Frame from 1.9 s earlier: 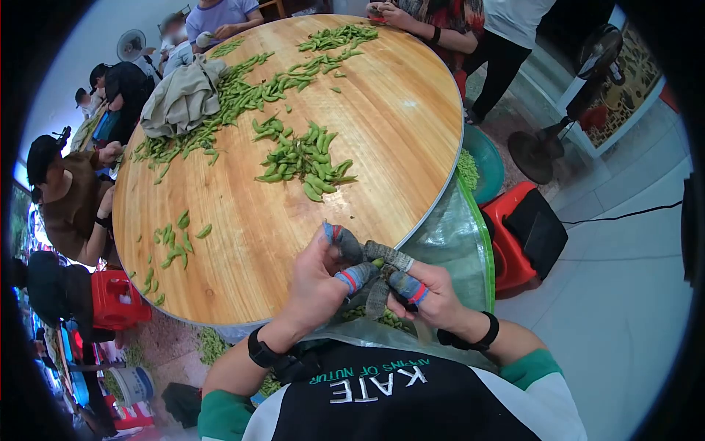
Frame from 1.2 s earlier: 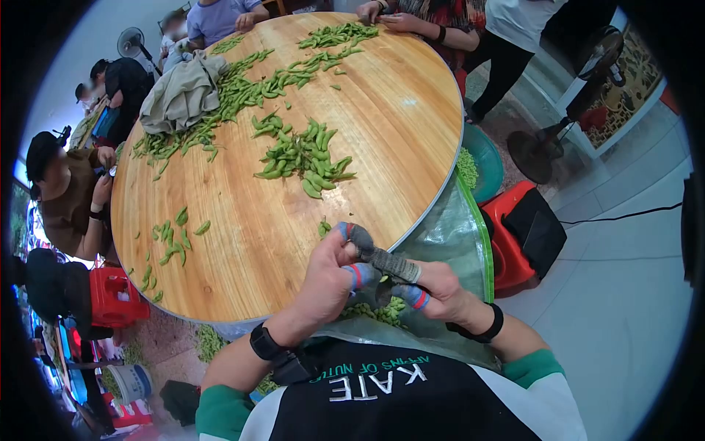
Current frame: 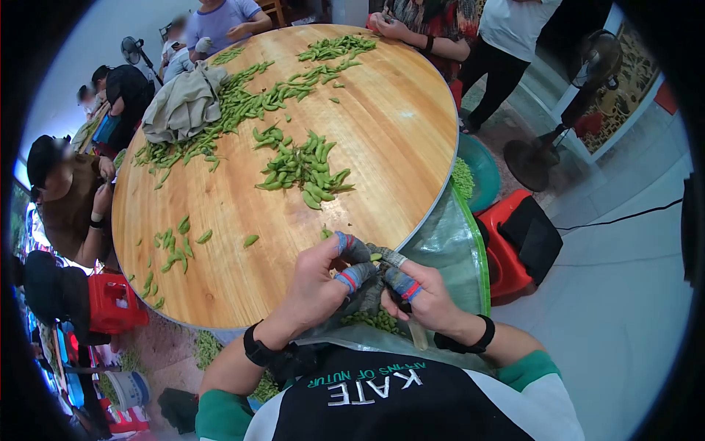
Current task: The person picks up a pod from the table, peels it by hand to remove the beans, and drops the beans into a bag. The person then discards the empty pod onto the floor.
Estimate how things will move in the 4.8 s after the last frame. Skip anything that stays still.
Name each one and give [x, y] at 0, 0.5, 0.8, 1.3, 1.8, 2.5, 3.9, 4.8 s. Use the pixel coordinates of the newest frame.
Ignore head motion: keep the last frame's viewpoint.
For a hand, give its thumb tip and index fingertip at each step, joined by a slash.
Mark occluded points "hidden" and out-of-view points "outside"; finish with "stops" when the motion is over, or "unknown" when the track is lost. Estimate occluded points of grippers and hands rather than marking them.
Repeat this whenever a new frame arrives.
green soybean pod: [376, 257] [371, 263] [371, 265] [373, 270] [380, 272] [383, 273] hidden [293, 260]
left hand: [365, 270]/[364, 258] [365, 276]/[365, 260] [366, 280]/[357, 268] [366, 280]/[359, 266] [363, 276]/[361, 262] [372, 274]/[370, 272] [373, 289]/[386, 285] [286, 265]/[291, 253]
right hand: [394, 275]/[372, 256] [395, 275]/[370, 255] [395, 277]/[369, 254] [393, 280]/[370, 264] [394, 275]/[374, 274] [394, 274]/[374, 270] [390, 292]/[388, 282] [392, 306]/[387, 301]

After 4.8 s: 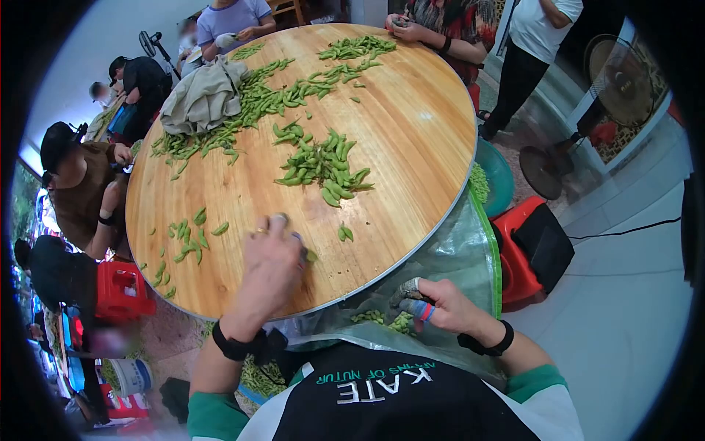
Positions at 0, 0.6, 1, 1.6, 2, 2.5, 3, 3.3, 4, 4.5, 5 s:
small knife with pale handle: hidden [434, 330] [429, 330] [424, 333] [420, 333] [425, 329] stops
green soybean pod: [311, 256] [305, 248] [301, 243] stops
green soybean pod: [348, 233] [361, 252] [370, 266] [391, 261] [387, 266] [389, 268] hidden hidden hidden [298, 254] [298, 254]
green soybean pod: [342, 235] [342, 235] [342, 235] [342, 235] [342, 235] [342, 235] [342, 235] [342, 235] [368, 249] [388, 260] [393, 269]
left hand: [303, 260]/[309, 249] [330, 231]/[335, 226] [359, 270]/[367, 257] [376, 269]/[379, 257] [380, 273]/[376, 253] [379, 274]/[372, 248] [377, 263]/[383, 249] [385, 278]/[390, 256] [327, 249]/[340, 238] [380, 267]/[376, 249] [381, 273]/[371, 251]
right hand: [407, 306]/[402, 300] [424, 278]/[401, 274] [410, 278]/[386, 263] [409, 287]/[389, 263] [406, 281]/[385, 260] [406, 279]/[386, 262] [404, 291]/[388, 274] [403, 294]/[392, 271] [414, 273]/[388, 267] [410, 276]/[389, 250] [408, 279]/[386, 259]

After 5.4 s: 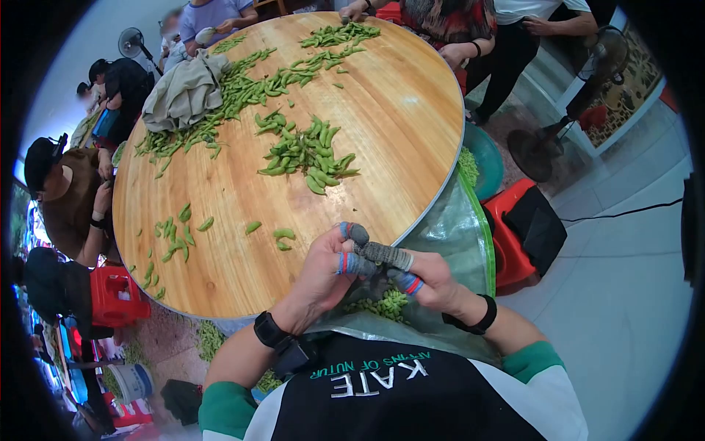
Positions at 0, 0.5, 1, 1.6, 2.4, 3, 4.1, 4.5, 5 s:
green soybean pod: hidden hidden hidden hidden [342, 208] [386, 242] [386, 256] [382, 248] [387, 266]
bunch of empty pods: [171, 239] [171, 239] [171, 239] [149, 268] [162, 257] stops
left hand: [367, 258]/[361, 241] [368, 266]/[366, 234] [366, 268]/[369, 241] [181, 240]/[183, 235] [333, 218]/[330, 212] [377, 250]/[377, 240] [361, 267]/[371, 252] [370, 258]/[373, 251] [367, 284]/[382, 266]
right hand: [398, 271]/[380, 248] [398, 273]/[373, 254] [391, 286]/[375, 261] [423, 258]/[405, 265] [409, 251]/[381, 238] [405, 258]/[381, 239] [404, 261]/[382, 256] [402, 262]/[382, 257] [393, 271]/[399, 251]

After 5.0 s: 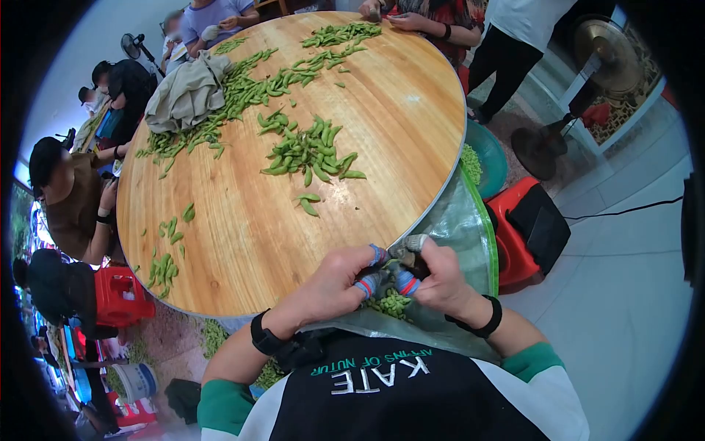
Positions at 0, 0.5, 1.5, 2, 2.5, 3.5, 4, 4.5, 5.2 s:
small knife with pale handle: hidden hidden [422, 318] [421, 311] [420, 308] [430, 305] [434, 304] [422, 310] [427, 309]
green soybean pod: [311, 197] [311, 197] [347, 215] [364, 224] [382, 235] [386, 258] [221, 217] stops
green soybean pod: [308, 207] [308, 207] [308, 207] [308, 207] [308, 207] [308, 207] [312, 209] [382, 240] [385, 242]
left hand: [369, 282]/[384, 264] [374, 268]/[376, 261] [301, 207]/[304, 197] [354, 225]/[358, 228] [373, 243]/[379, 236] [378, 263]/[382, 258] [305, 213]/[296, 208] [373, 249]/[380, 244] [373, 248]/[378, 242]
right hand: [395, 269]/[401, 249] [408, 268]/[406, 250] [414, 258]/[392, 253] [409, 250]/[386, 227] [408, 250]/[382, 226] [402, 269]/[397, 245] [407, 259]/[389, 241] [405, 252]/[380, 228] [407, 258]/[384, 235]

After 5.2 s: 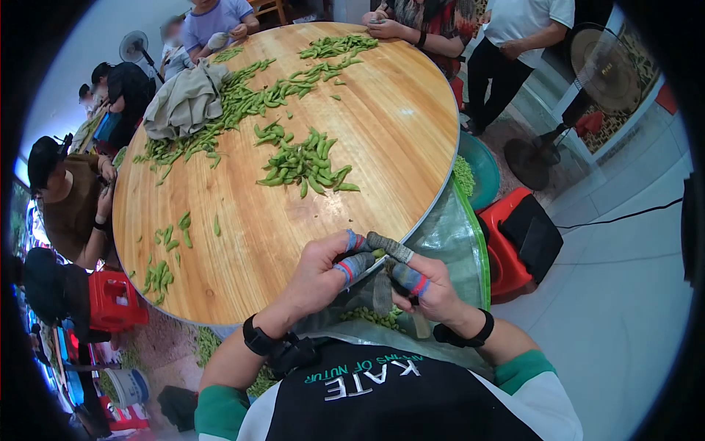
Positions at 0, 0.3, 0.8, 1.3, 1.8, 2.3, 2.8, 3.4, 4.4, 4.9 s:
green soybean pod: [378, 254] [378, 260] [383, 264] [385, 266] [385, 262] [348, 266] [321, 269] [210, 229] stops
green soybean pod: hidden hidden hidden hidden hidden hidden hidden [308, 207] [388, 256] [388, 254]
left hand: [366, 260]/[371, 253] [366, 263]/[373, 255] [371, 268]/[378, 264] [366, 282]/[372, 268] [372, 268]/[381, 262] [381, 268]/[386, 283] [301, 287]/[305, 271] [299, 217]/[296, 209] [371, 264]/[367, 252] [368, 263]/[370, 251]
right hand: [399, 269]/[377, 246] [398, 273]/[377, 253] [404, 267]/[375, 261] [403, 269]/[381, 253] [404, 271]/[380, 254] [386, 285]/[390, 266] [408, 293]/[399, 277] [406, 268]/[380, 256] [405, 264]/[380, 254] [403, 260]/[385, 258]

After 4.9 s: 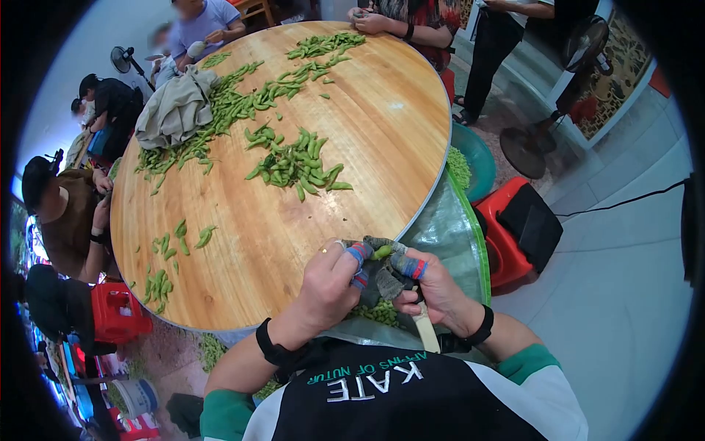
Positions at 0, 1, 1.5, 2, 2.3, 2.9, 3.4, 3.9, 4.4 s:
small knife with pale handle: [425, 324] hidden hidden hidden hidden hidden hidden [510, 292] [457, 194]
green soybean pod: [382, 252] [380, 269] [390, 272] [231, 223] hidden hidden hidden hidden hidden
handful of green pods: [262, 138] [262, 138] [262, 138] [262, 138] [262, 138] [259, 137] [280, 208] [275, 214] [275, 214]
left hand: [363, 263]/[364, 250] [372, 278]/[370, 273] [372, 293]/[372, 279] [225, 233]/[222, 224] [155, 282]/[151, 278] [244, 133]/[248, 117] [281, 195]/[278, 188] [254, 219]/[255, 210] [271, 229]/[273, 226]
right hand: [398, 258]/[380, 257] [385, 287]/[376, 256] [389, 284]/[385, 264] [395, 303]/[381, 297] [398, 303]/[388, 294] [398, 306]/[385, 291] [394, 298]/[375, 281] [552, 198]/[502, 175] [467, 24]/[389, 36]

